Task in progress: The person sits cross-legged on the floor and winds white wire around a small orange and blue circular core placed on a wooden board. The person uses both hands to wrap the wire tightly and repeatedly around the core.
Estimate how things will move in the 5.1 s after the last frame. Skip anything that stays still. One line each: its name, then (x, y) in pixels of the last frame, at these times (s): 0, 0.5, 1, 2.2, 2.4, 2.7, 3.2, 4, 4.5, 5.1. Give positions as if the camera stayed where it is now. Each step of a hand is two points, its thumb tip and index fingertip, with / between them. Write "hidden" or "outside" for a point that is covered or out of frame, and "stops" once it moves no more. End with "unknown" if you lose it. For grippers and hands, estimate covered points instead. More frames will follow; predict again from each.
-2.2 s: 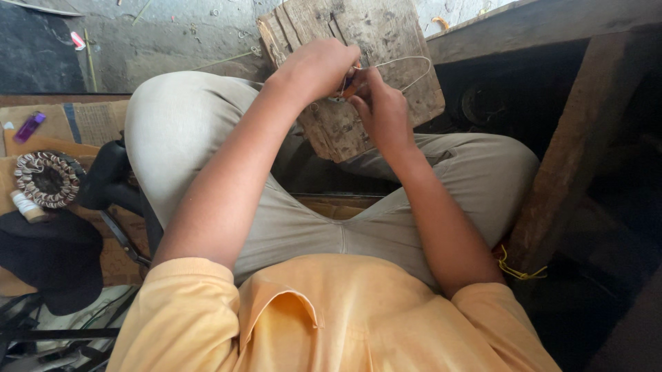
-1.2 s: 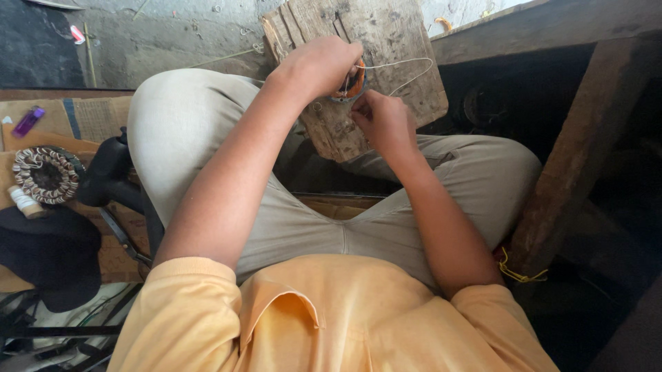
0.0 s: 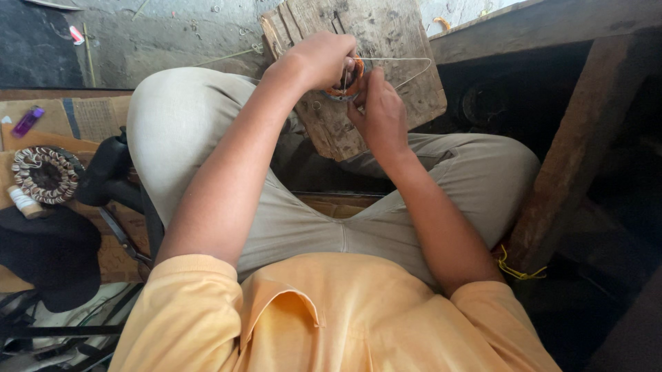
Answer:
small orange and blue circular motor core: (345, 80) (343, 79) (344, 82) (347, 75) (342, 72) (345, 70) (349, 72) (357, 64) (351, 73) (357, 70)
thin white wire: (416, 60) (413, 59) (366, 59) (398, 110) (397, 103) (379, 101) (413, 100) (379, 67) (360, 102) (366, 111)
left hand: (351, 62)/(346, 60) (351, 57)/(346, 62) (343, 68)/(343, 60) (356, 67)/(354, 65) (353, 66)/(352, 64) (357, 67)/(355, 66) (356, 74)/(352, 70) (350, 96)/(359, 77) (348, 91)/(352, 79) (352, 88)/(355, 88)
right hand: (351, 104)/(364, 83) (353, 87)/(359, 72) (376, 68)/(374, 67) (429, 147)/(438, 114) (450, 141)/(462, 120) (376, 122)/(402, 83) (378, 93)/(379, 102) (383, 75)/(379, 85) (365, 104)/(369, 108) (375, 84)/(363, 92)

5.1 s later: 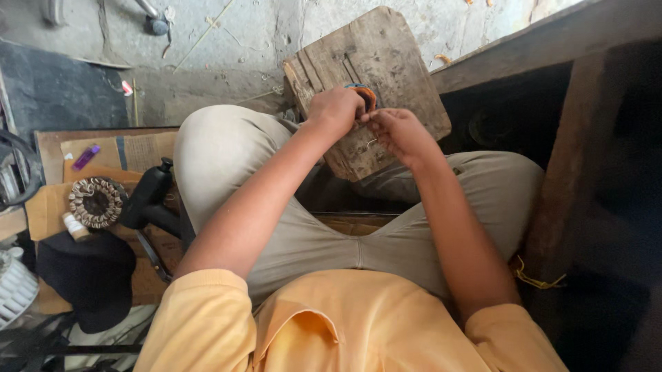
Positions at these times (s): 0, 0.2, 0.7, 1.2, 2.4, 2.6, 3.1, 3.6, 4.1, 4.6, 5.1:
thin white wire: (369, 137) (370, 136) (368, 137) (370, 128) (400, 120) (408, 89) (411, 94) (413, 95) (402, 97) (401, 98) (392, 98)
left hand: (355, 118)/(358, 118) (359, 116)/(360, 117) (354, 117)/(356, 114) (365, 110)/(363, 111) (362, 108)/(362, 106) (360, 108)/(360, 106) (356, 106)/(355, 97) (357, 104)/(357, 99) (356, 106)/(360, 99) (355, 106)/(360, 99) (354, 96)/(361, 90)
right hand: (376, 114)/(366, 121) (374, 110)/(365, 117) (371, 108)/(364, 118) (371, 111)/(365, 121) (441, 111)/(433, 129) (440, 98)/(444, 101) (413, 155)/(399, 140) (403, 145)/(401, 140) (403, 116)/(406, 112) (397, 137)/(388, 129) (399, 117)/(407, 112)

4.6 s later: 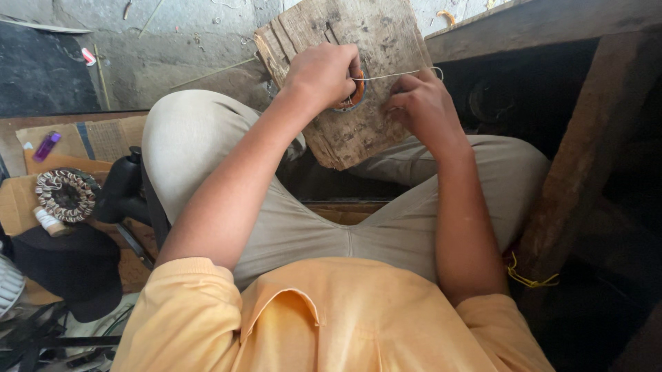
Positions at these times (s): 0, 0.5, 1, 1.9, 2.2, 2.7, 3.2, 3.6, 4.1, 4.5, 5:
small orange and blue circular motor core: (346, 90) (347, 87) (333, 64) (334, 68) (336, 68) (336, 70) (336, 71) (338, 71) (341, 89) stops
thin white wire: (399, 73) (388, 73) (375, 68) (374, 84) (374, 84) (372, 82) (372, 81) (372, 83) (366, 74) (366, 73) (355, 79)
left hand: (346, 82)/(352, 74) (345, 71)/(353, 64) (325, 45)/(344, 35) (327, 48)/(348, 43) (325, 48)/(348, 44) (327, 52)/(349, 46) (327, 54)/(349, 48) (327, 53)/(350, 48) (330, 74)/(356, 69) (332, 70)/(347, 58) (333, 86)/(338, 72)
right hand: (394, 118)/(384, 110) (395, 96)/(405, 90) (394, 93)/(405, 91) (386, 78)/(384, 80) (385, 75)/(384, 75) (379, 77)/(379, 78) (381, 76)/(381, 77) (378, 78)/(378, 79) (367, 107)/(372, 101) (359, 108)/(367, 102) (350, 110)/(365, 93)

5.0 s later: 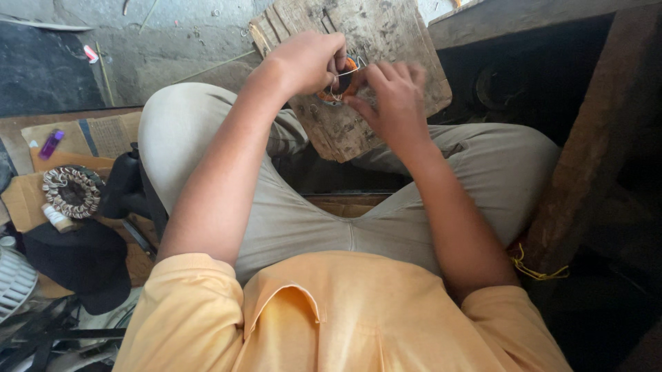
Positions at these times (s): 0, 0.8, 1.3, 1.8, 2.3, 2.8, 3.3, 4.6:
small orange and blue circular motor core: (340, 81) (341, 80) (341, 81) (338, 83) (338, 79) (342, 78) (341, 70) (346, 68)
thin white wire: (352, 70) (338, 90) (349, 169) (339, 104) (368, 86) (359, 98) (354, 90) (362, 86)
left hand: (330, 78)/(334, 64) (330, 80)/(336, 66) (334, 78)/(344, 74) (340, 79)/(347, 72) (344, 89)/(350, 77) (339, 93)/(348, 82) (349, 93)/(350, 74) (352, 89)/(349, 74)
right hand: (347, 103)/(362, 85) (348, 102)/(351, 100) (420, 309)/(398, 297) (324, 138)/(352, 120) (383, 87)/(387, 107) (374, 104)/(381, 122) (365, 93)/(372, 108) (361, 88)/(364, 85)

